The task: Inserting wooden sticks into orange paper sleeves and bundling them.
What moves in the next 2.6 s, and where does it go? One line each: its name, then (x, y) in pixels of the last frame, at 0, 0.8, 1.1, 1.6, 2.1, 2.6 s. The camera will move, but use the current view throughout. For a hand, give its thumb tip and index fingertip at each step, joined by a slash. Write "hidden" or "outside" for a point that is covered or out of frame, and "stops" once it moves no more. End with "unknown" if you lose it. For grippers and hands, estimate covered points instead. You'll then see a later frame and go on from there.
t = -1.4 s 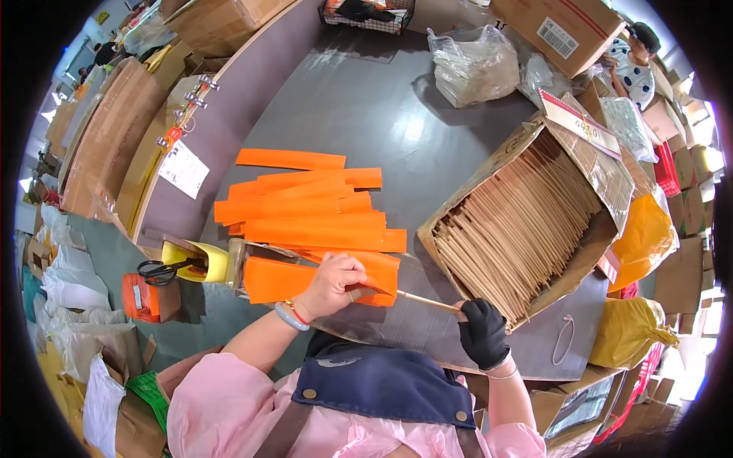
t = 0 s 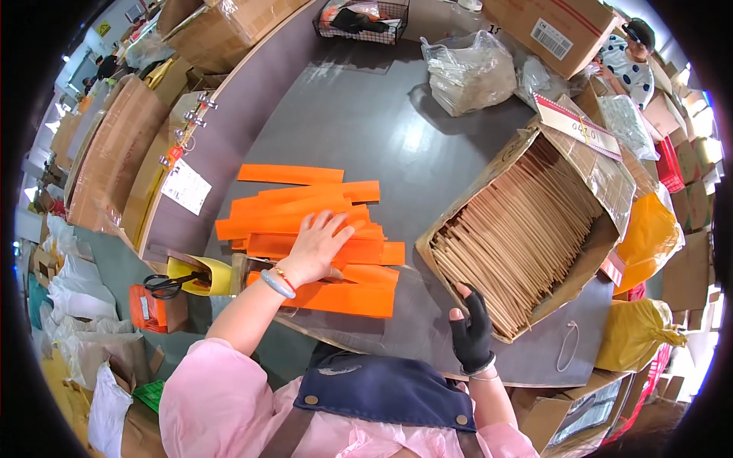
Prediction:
pile of orange paper sleeves: (307, 220) (323, 184) (334, 167) stops
left hand: (339, 268)/(356, 227) (314, 221)/(326, 181) (349, 233)/(360, 201) (365, 301)/(365, 286) (375, 309)/(365, 291) (369, 307)/(364, 298)
right hand: (451, 310)/(461, 286) (505, 292)/(517, 273) (491, 265)/(519, 236) (477, 285)/(488, 267) (493, 286)/(496, 280) (459, 329)/(456, 318)

